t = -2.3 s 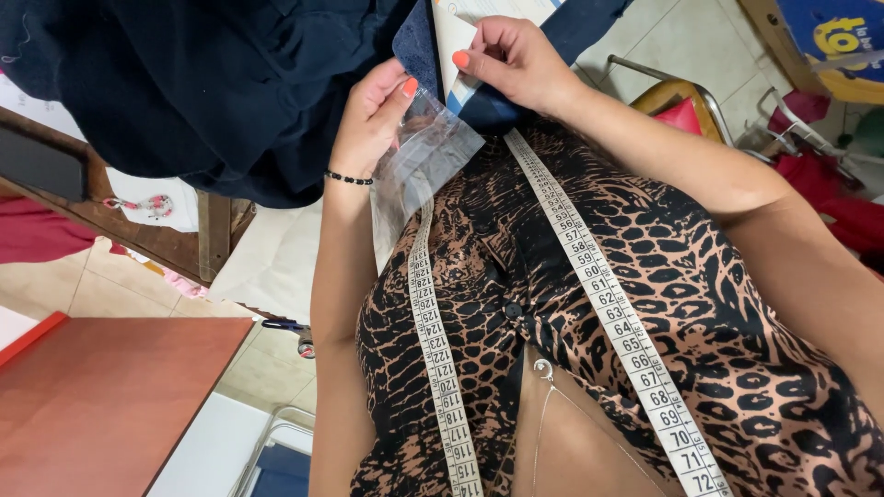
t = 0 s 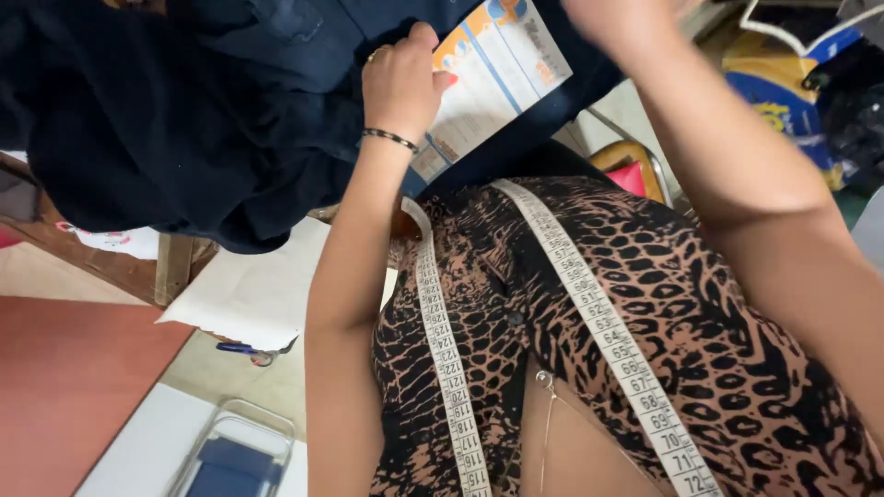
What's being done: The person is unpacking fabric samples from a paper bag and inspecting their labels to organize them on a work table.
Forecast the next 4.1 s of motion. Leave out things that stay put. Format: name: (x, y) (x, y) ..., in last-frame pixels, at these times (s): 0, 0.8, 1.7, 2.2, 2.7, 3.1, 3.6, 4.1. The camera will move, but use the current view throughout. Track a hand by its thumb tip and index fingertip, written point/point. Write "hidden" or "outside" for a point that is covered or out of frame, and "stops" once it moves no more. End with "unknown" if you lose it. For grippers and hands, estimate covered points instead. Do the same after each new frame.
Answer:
printed card with blue fabric patch: (486, 83) (478, 59) stops
left hand: (451, 75)/(428, 53) (450, 101)/(436, 77) (435, 104)/(433, 84) (432, 108)/(419, 73) stops
right hand: (546, 5)/(565, 34) (534, 60)/(536, 51) (536, 54)/(535, 42) stops

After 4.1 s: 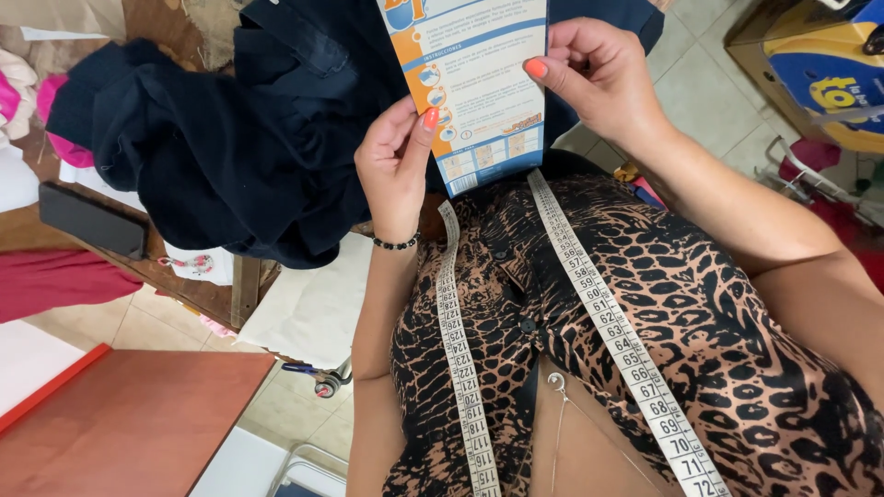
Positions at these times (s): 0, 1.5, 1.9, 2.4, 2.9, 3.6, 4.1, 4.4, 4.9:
printed card with blue fabric patch: (472, 69) (461, 90) stops
right hand: (532, 67)/(531, 56) (522, 83)/(515, 70) stops

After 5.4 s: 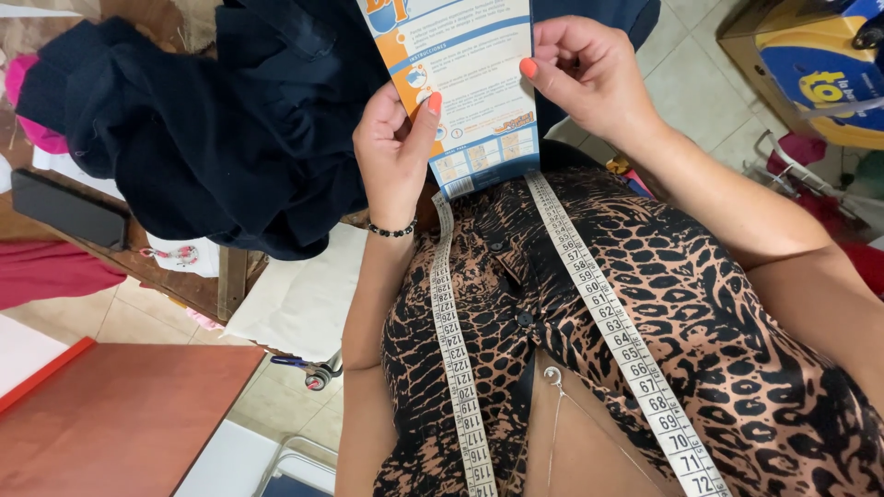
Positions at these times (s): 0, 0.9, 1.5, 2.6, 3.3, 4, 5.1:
printed card with blue fabric patch: (461, 75) (459, 72) (456, 69) (466, 61) (473, 57) (390, 53) (354, 124)
left hand: (435, 105)/(425, 72) (433, 104)/(422, 71) (431, 103)/(420, 72) (445, 109)/(426, 71) (446, 118)/(427, 65) (329, 70)/(336, 42) (383, 60)/(389, 78)
right hand: (526, 67)/(517, 50) (525, 65)/(514, 51) (516, 70)/(509, 47) (530, 55)/(525, 17) (540, 57)/(531, 21) (479, 116)/(464, 79) (450, 117)/(444, 98)

